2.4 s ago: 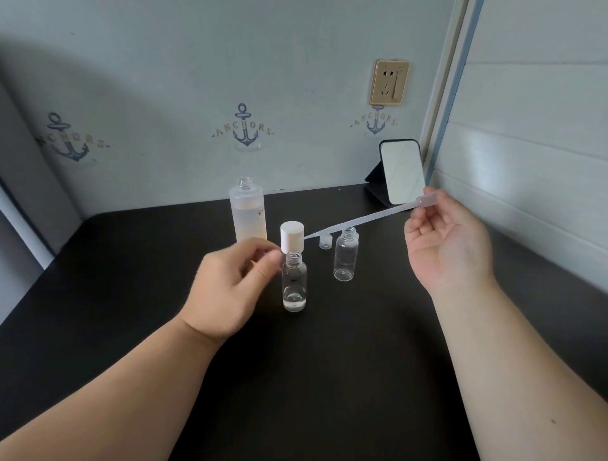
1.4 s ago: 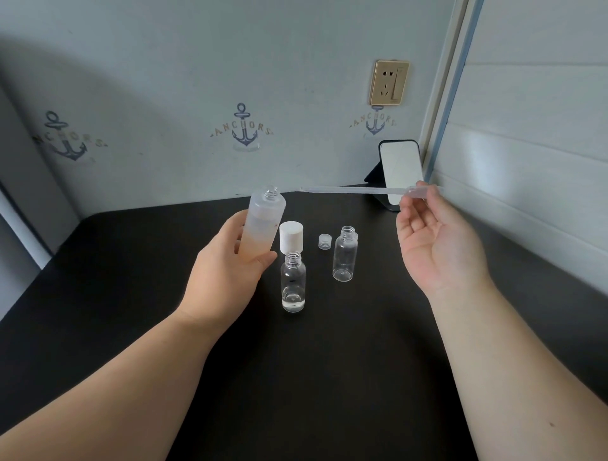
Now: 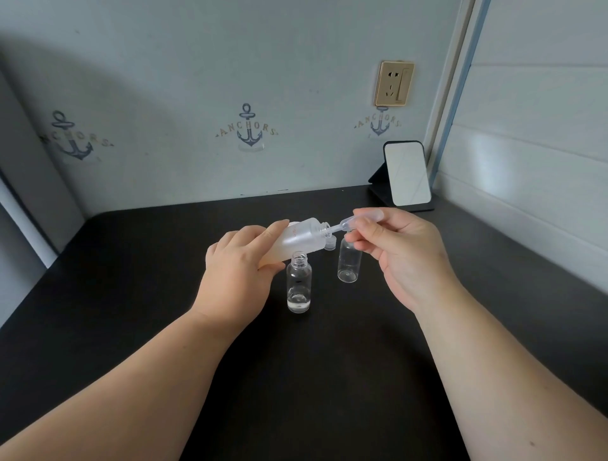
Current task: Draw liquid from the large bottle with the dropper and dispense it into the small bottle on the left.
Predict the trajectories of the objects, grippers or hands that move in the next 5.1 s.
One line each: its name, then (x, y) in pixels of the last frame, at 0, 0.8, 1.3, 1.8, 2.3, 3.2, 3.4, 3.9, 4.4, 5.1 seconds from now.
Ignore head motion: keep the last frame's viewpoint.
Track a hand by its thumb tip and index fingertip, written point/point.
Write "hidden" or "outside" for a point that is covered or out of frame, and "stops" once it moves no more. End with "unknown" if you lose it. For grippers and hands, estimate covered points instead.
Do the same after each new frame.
large frosted orange-gradient bottle: (287, 243) (284, 244) (272, 232) (256, 233) stops
plastic dropper: (337, 227) (369, 215) (382, 202) (373, 219) (373, 223) (374, 228) (376, 229) (375, 229) (375, 223) (364, 200)
left hand: (275, 262)/(279, 218) (268, 262)/(272, 218) (268, 254)/(258, 208) (275, 247)/(245, 212) (244, 251)/(238, 229) (305, 294)/(297, 283) (305, 294)/(301, 282) (305, 295)/(304, 283) (314, 300)/(304, 283) (276, 243)/(254, 221)
right hand: (359, 221)/(355, 213) (420, 194)/(411, 193) (448, 192)/(435, 193) (430, 192)/(424, 195) (429, 193)/(422, 194) (427, 192)/(428, 195) (427, 193)/(432, 198) (425, 197)/(430, 201) (438, 195)/(429, 196) (431, 194)/(423, 196)

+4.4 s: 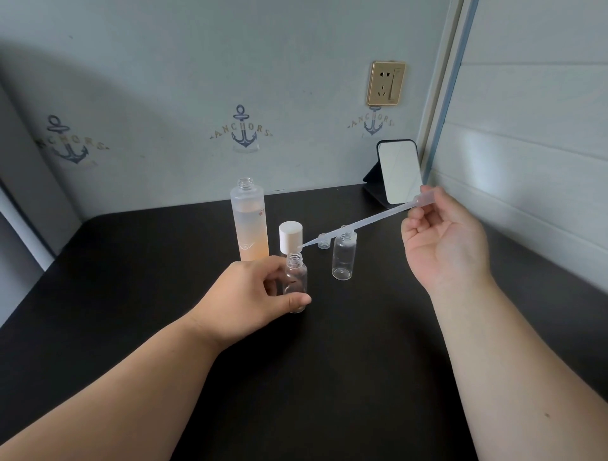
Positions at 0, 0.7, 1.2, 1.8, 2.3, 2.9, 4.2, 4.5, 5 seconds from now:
large frosted orange-gradient bottle: (251, 232) (252, 230) (265, 226) (267, 232) (282, 243) (281, 243) (248, 229) stops
plastic dropper: (368, 221) (356, 199) (357, 193) (354, 201) (330, 226) (343, 219) (365, 219) (366, 223) (365, 224)
left hand: (308, 297)/(298, 281) (270, 242)/(249, 221) (274, 247)/(268, 224) (265, 253)/(265, 223) (273, 261)/(271, 224) (272, 258)/(269, 222) (266, 238)/(238, 219) (264, 238)/(237, 217) (274, 260)/(279, 252)
right hand: (427, 192)/(419, 193) (421, 191)/(413, 193) (423, 186)/(414, 188) (418, 191)/(418, 193) (357, 215)/(355, 214) (387, 198)/(376, 199) (422, 190)/(415, 197) (421, 189)/(410, 195) (422, 187)/(413, 193)

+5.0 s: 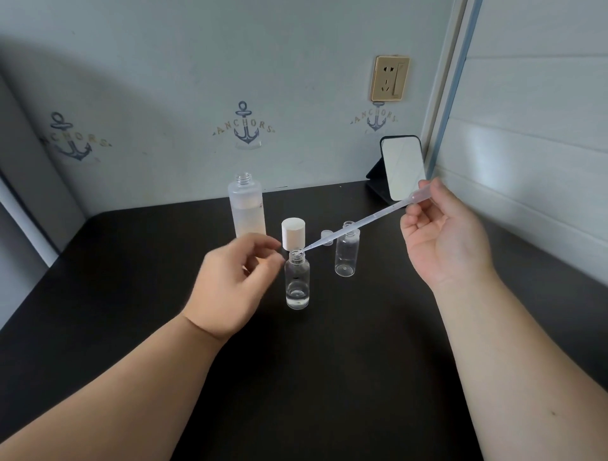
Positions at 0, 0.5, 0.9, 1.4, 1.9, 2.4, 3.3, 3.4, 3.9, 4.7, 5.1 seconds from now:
large frosted orange-gradient bottle: (248, 219) (248, 219) (248, 219) (248, 219) (248, 219) (248, 219) (248, 225) (249, 225) (261, 223) (270, 229) (281, 236)
plastic dropper: (368, 220) (368, 223) (368, 226) (368, 226) (369, 227) (375, 216) (368, 204) (369, 205) (364, 191) (364, 196) (358, 208)
left hand: (276, 256)/(281, 248) (304, 290)/(302, 273) (307, 293)/(309, 269) (308, 292)/(310, 269) (308, 292)/(309, 270) (311, 290)/(302, 272) (264, 233)/(224, 202) (271, 238)/(236, 209) (274, 245)/(260, 214) (267, 252)/(265, 216) (270, 259)/(268, 219)
right hand: (425, 183)/(416, 188) (425, 184)/(420, 188) (418, 186)/(416, 193) (413, 189)/(416, 192) (413, 192)/(413, 193) (435, 183)/(423, 184) (428, 188)/(418, 188) (427, 188)/(417, 188) (429, 185)/(418, 186) (429, 186)/(423, 185) (403, 193)/(402, 190)

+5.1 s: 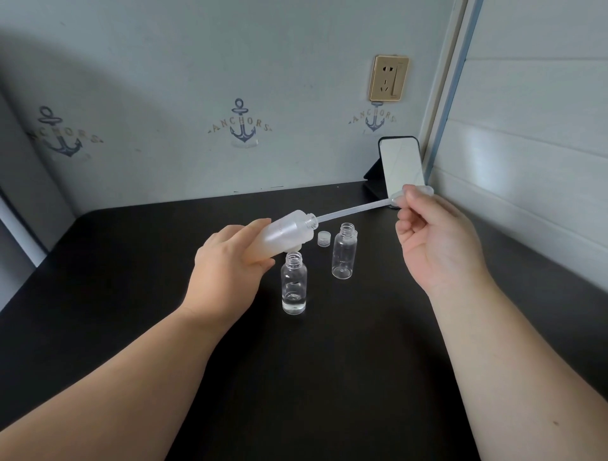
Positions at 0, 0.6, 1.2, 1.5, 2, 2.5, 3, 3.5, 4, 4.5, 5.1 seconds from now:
large frosted orange-gradient bottle: (277, 238) (282, 241) (279, 239) (273, 235) (262, 223) (249, 228) stops
plastic dropper: (357, 209) (332, 225) (344, 213) (363, 205) (372, 195) (372, 212) (368, 222) stops
left hand: (267, 260)/(264, 219) (272, 261)/(270, 219) (267, 260)/(263, 217) (264, 257)/(258, 216) (262, 248)/(255, 218) (269, 245)/(242, 220) (269, 242)/(237, 216) (231, 245)/(239, 234) (307, 294)/(290, 290) (304, 291)/(295, 283) (304, 293)/(297, 282)
right hand: (403, 194)/(402, 192) (362, 215)/(354, 209) (403, 192)/(391, 192) (423, 189)/(413, 191) (439, 189)/(425, 190) (432, 190)/(424, 196) (426, 187)/(418, 200) (427, 186)/(419, 196) (427, 187)/(421, 196) (425, 188)/(422, 194) (423, 190)/(423, 190)

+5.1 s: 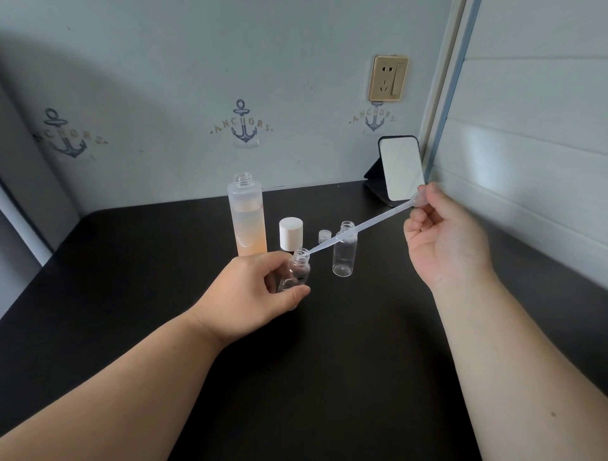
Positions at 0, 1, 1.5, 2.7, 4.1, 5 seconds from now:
large frosted orange-gradient bottle: (248, 226) (248, 226) (248, 226) (251, 228) (267, 230) (279, 238)
plastic dropper: (368, 223) (367, 224) (367, 223) (360, 203) (365, 197) (338, 217)
left hand: (305, 289)/(298, 280) (305, 290)/(299, 281) (309, 292)/(293, 288) (268, 241)/(254, 222) (267, 251)/(269, 228) (271, 260)/(269, 224)
right hand: (421, 188)/(421, 189) (421, 191)/(417, 191) (420, 191)/(416, 191) (420, 187)/(413, 193) (431, 187)/(423, 189) (376, 205)/(374, 199)

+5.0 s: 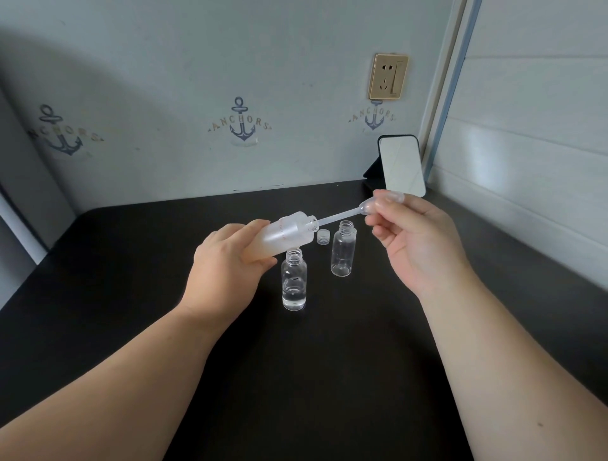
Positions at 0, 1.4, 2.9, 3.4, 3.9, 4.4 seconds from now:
large frosted orange-gradient bottle: (277, 238) (273, 236) (241, 226) stops
plastic dropper: (337, 217) (354, 207) (365, 220) stops
left hand: (269, 259)/(267, 223) (267, 256)/(261, 218) (263, 237)/(237, 218) (241, 238)/(243, 225) (307, 290)/(289, 287) (306, 291)/(296, 282)
right hand: (375, 204)/(373, 198) (407, 188)/(399, 187) (424, 185)/(418, 190) (421, 186)/(421, 197) (421, 185)/(421, 193) (422, 187)/(419, 186)

